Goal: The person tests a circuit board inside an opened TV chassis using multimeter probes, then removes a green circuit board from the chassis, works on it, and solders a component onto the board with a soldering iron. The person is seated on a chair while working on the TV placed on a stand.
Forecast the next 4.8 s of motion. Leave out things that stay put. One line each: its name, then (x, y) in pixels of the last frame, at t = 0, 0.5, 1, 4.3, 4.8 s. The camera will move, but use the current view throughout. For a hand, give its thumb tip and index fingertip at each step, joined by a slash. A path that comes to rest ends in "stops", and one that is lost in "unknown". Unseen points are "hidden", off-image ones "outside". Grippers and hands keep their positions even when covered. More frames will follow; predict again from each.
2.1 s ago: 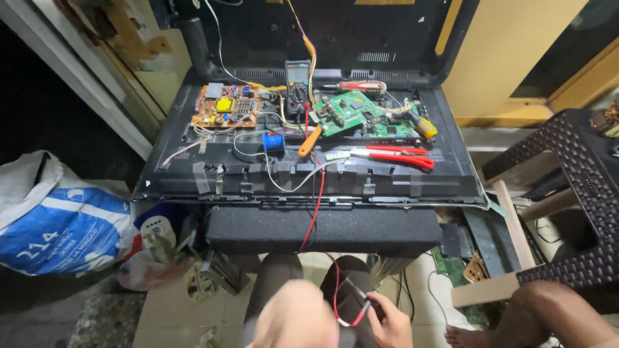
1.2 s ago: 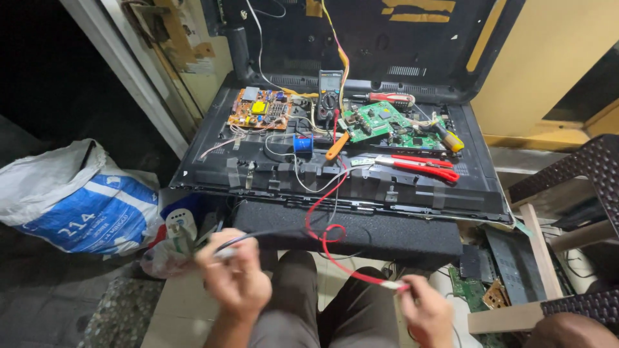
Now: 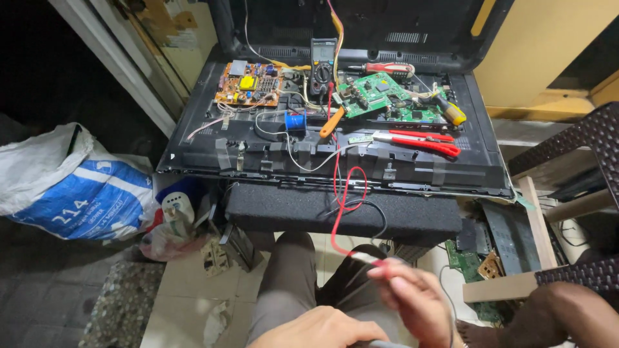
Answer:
multimeter probe with red lead: (385, 269) (477, 271) (460, 280) (573, 235) (514, 163)
gray multimeter probe with black lead: (382, 344) (308, 289) (280, 285) hidden (176, 206)
left hand: outside/(376, 344) (306, 302)/(311, 299) (282, 296)/(289, 295) unknown
right hand: (398, 283)/(377, 275) (476, 289)/(465, 263) (486, 270)/(451, 256) (612, 225)/(565, 222) (540, 174)/(523, 158)

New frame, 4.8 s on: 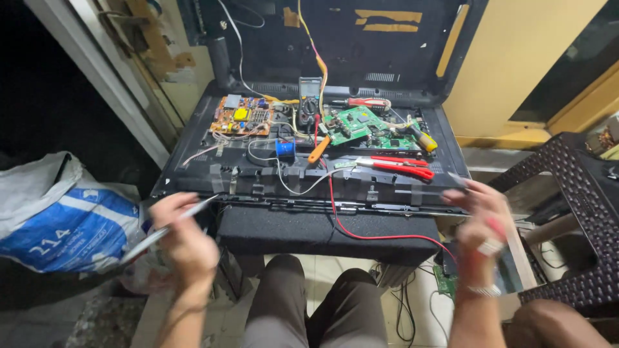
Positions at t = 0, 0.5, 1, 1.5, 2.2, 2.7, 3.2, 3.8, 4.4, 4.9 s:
multimeter probe with red lead: (464, 187) (359, 161) (355, 168) stops
gray multimeter probe with black lead: (172, 226) (312, 178) (315, 180) stops
left hand: (173, 216)/(188, 202) (325, 172)/(322, 164) (329, 174)/(324, 166) stops
right hand: (484, 195)/(471, 183) (350, 163)/(349, 155) (349, 166)/(348, 162) stops

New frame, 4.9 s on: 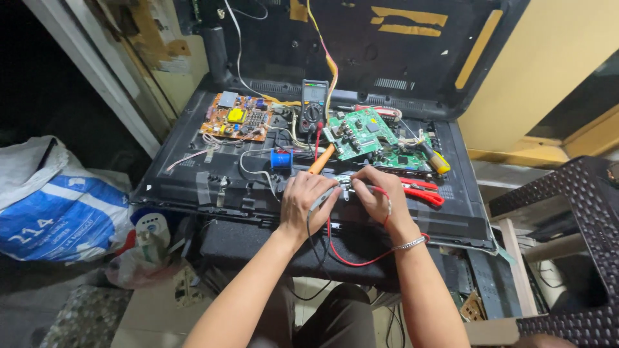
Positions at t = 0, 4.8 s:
multimeter probe with red lead: (368, 186) (370, 173)
gray multimeter probe with black lead: (322, 197) (405, 187)
right hand: (354, 181)/(355, 177) (367, 181)/(371, 172)

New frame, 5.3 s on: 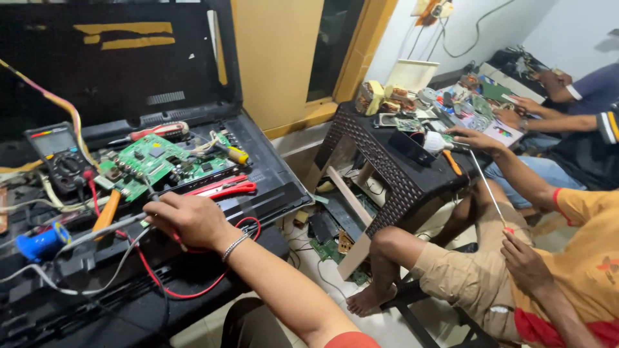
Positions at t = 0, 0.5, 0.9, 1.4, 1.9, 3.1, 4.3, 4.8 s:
multimeter probe with red lead: (160, 205) (164, 214) (154, 216) (173, 265) (59, 296) stops
gray multimeter probe with black lead: (108, 230) (108, 230) (108, 230) outside outside outside stops
green circuit board: (145, 162) (145, 162) (145, 162) (145, 162) (145, 162) (145, 162) (165, 124) (154, 138)
red utility knife: (221, 189) (221, 189) (221, 189) (221, 189) (190, 207) (193, 174) (174, 148) (197, 148)
right hand: (148, 225)/(146, 212) (151, 226)/(147, 213) (151, 232)/(142, 218) (164, 233)/(150, 220) (192, 211)/(179, 189) (169, 183)/(175, 165) (161, 161)/(173, 153) (171, 157)/(169, 158)

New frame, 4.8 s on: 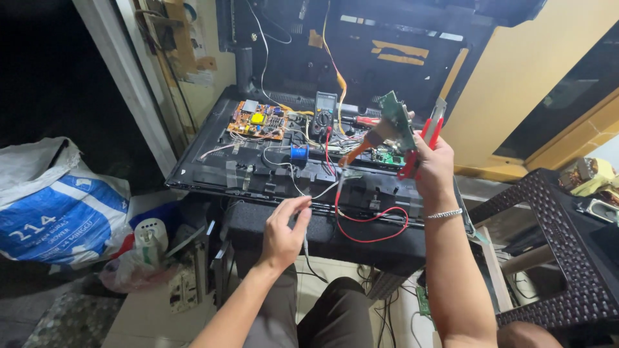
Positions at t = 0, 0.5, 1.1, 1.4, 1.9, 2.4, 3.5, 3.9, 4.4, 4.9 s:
green circuit board: (398, 121) (400, 124) (429, 133) (413, 145) (403, 167) (387, 190) (354, 224) (355, 221) (354, 223) (352, 218)
red utility knife: (426, 138) (431, 142) (461, 154) (446, 166) (429, 194) (391, 238) (379, 199) (388, 194) (400, 200) (394, 214)
brush with orange handle: (363, 146) (375, 138) (363, 133) (359, 158) stops
left hand: (309, 209)/(309, 196) (376, 146)/(370, 136) (381, 130)/(374, 113) (412, 151)/(406, 138) (397, 157)/(391, 158) (380, 165)/(371, 164) (358, 199)/(348, 195) (355, 200)/(344, 193) (349, 203)/(340, 199) (349, 200)/(339, 198)
right hand: (415, 134)/(411, 135) (420, 138)/(418, 137) (454, 148)/(450, 145) (439, 160)/(436, 158) (424, 182)/(420, 179) (402, 207)/(391, 206) (366, 200)/(375, 191) (374, 192)/(382, 194) (394, 197)/(395, 188) (382, 211)/(379, 196)

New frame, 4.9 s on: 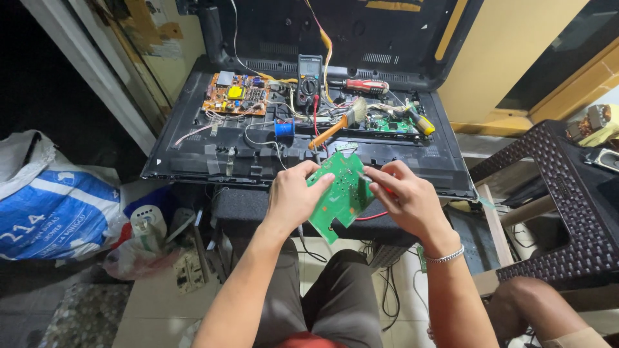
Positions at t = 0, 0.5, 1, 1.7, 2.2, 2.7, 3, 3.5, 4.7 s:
green circuit board: (339, 194) (344, 201) (353, 205) stops
red utility knife: (384, 188) (381, 194) (385, 196) (386, 200) (386, 201) (387, 204) (390, 207) (394, 212) (386, 204)
left hand: (332, 176)/(322, 174) (338, 183)/(329, 183) (342, 191)/(332, 187) (353, 185)/(335, 174) stops
right hand: (370, 186)/(365, 169) (369, 192)/(366, 177) (373, 194)/(371, 183) (372, 196)/(373, 187) (371, 197)/(372, 188) (371, 198)/(372, 190) (367, 199)/(370, 189) (366, 202)/(370, 190) (371, 199)/(373, 191)

